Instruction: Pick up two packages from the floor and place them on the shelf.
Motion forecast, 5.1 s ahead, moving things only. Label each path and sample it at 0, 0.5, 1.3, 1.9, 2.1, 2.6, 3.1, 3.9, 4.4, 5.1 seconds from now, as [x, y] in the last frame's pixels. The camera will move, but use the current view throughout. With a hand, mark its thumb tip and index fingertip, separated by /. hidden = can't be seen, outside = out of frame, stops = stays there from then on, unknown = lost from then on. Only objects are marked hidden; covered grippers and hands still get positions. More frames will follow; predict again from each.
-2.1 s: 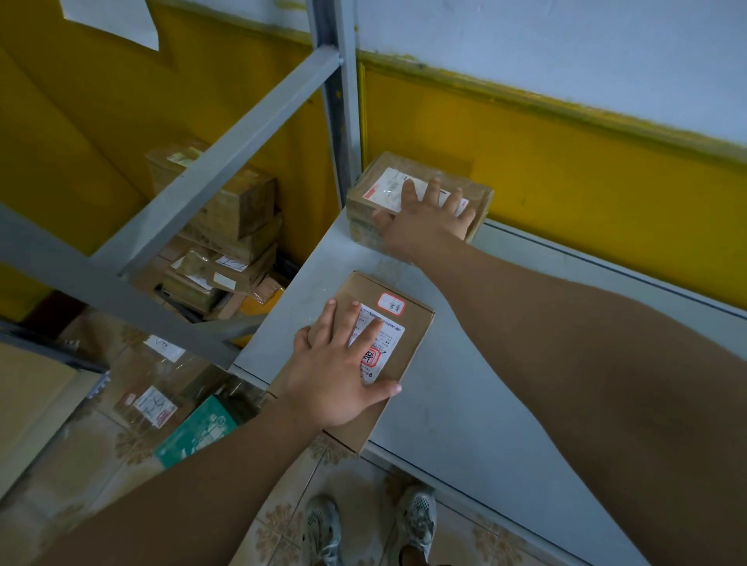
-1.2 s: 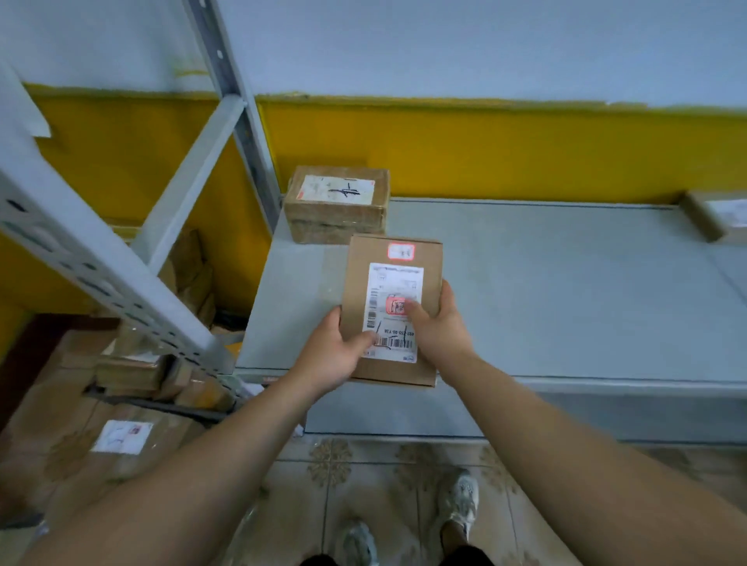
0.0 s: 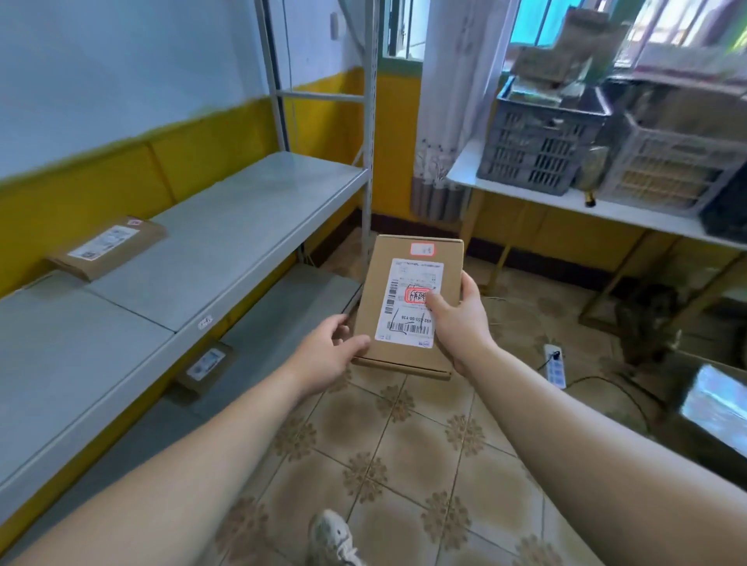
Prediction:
flat brown cardboard mailer box: [410, 303] [360, 261] [275, 372] [263, 391] [259, 390] [252, 393] [252, 392] [250, 402] [253, 399] [256, 394]
left hand: [367, 332]/[346, 310] [326, 282]/[312, 278] [247, 429]/[226, 435] [232, 448]/[208, 449] [232, 448]/[208, 448] [233, 447]/[208, 448] [233, 447]/[208, 448] [233, 447]/[208, 447] [233, 446]/[208, 447] [243, 441]/[221, 441]
right hand: [429, 291]/[453, 268] [370, 248]/[387, 238] [278, 367]/[284, 354] [267, 400]/[261, 381] [262, 408]/[253, 390] [248, 416]/[242, 394] [247, 407]/[240, 390] [248, 418]/[237, 400] [251, 415]/[240, 396] [251, 401]/[246, 383]

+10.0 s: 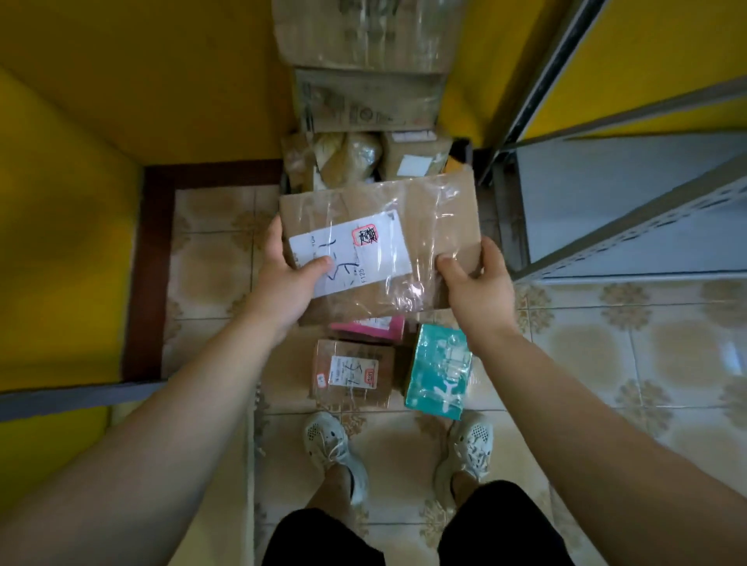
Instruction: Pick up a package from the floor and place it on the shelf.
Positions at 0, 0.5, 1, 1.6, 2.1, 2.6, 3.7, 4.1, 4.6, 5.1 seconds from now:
large taped cardboard box marked 1-5: [381, 245] hidden hidden hidden hidden hidden hidden hidden outside outside

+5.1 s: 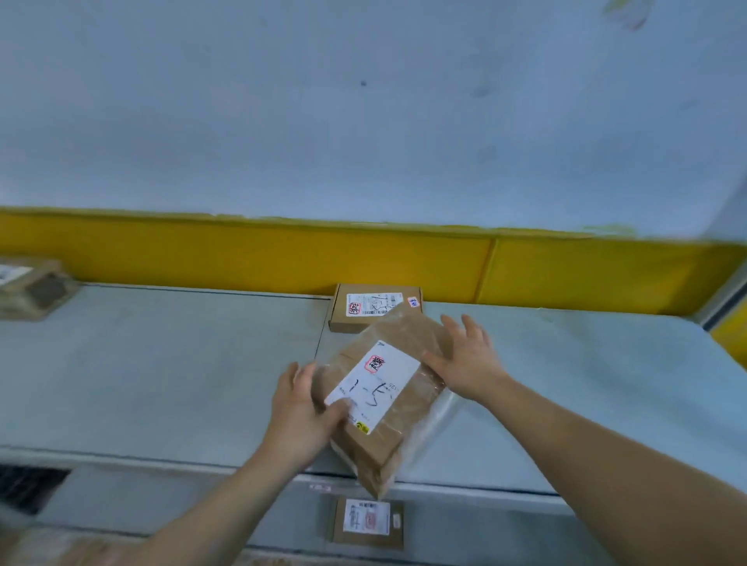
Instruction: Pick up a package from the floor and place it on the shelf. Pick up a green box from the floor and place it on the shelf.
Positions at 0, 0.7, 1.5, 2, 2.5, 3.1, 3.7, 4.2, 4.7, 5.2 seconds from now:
large taped cardboard box marked 1-5: [385, 394] [388, 387] [389, 395] [376, 400] [498, 335] stops
left hand: [347, 401]/[320, 365] [347, 349]/[342, 332] [364, 369]/[349, 334] [356, 380]/[340, 343] [318, 396]/[312, 356] outside outside outside outside outside
right hand: [424, 347]/[446, 314] [449, 375]/[467, 356] [416, 337]/[436, 313] [408, 345]/[428, 320] [382, 335]/[405, 309] outside outside outside outside outside

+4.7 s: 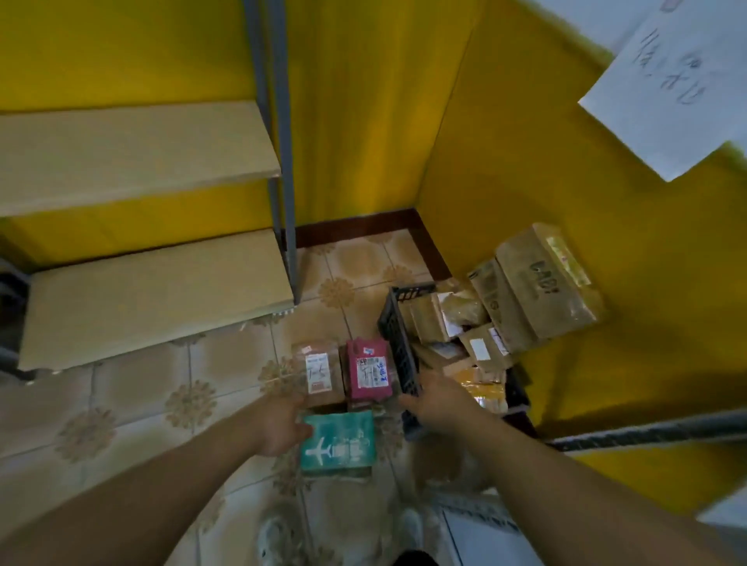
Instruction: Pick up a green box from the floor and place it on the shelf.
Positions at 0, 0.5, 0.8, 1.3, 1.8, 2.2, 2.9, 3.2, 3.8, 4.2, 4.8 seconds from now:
green box with airplane print: [338, 442] [338, 442] [341, 444] [339, 433] [317, 410] [338, 463] hidden hidden hidden hidden hidden
left hand: [316, 422]/[321, 396] [320, 419]/[310, 407] [329, 414]/[299, 407] [309, 411]/[293, 420] [272, 383]/[264, 373] [252, 417]/[244, 374] unknown
right hand: [398, 393]/[409, 394] [369, 392]/[370, 391] [359, 399]/[370, 398] [365, 413]/[373, 412] [367, 400]/[368, 397] [418, 444]/[456, 399] unknown

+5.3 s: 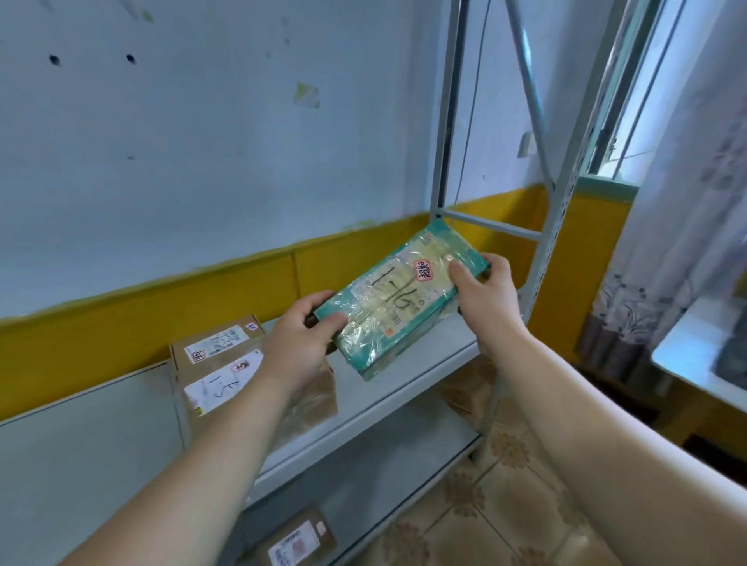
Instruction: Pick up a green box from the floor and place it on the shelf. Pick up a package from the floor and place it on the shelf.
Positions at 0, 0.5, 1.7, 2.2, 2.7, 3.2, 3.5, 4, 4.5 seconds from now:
green box with airplane print: [400, 298] [380, 279] [349, 291] [325, 290] [314, 285] [320, 286] [320, 286] hidden hidden
left hand: [343, 311]/[336, 290] [338, 271]/[324, 263] [304, 330]/[271, 325] [307, 331]/[269, 324] [310, 327]/[269, 326] [308, 330]/[271, 327] [296, 341]/[266, 330] outside unknown
right hand: [452, 257]/[473, 254] [414, 255]/[428, 256] [338, 299]/[332, 275] [315, 297]/[307, 272] [302, 292]/[295, 268] [308, 292]/[298, 267] [292, 293]/[285, 273] outside unknown

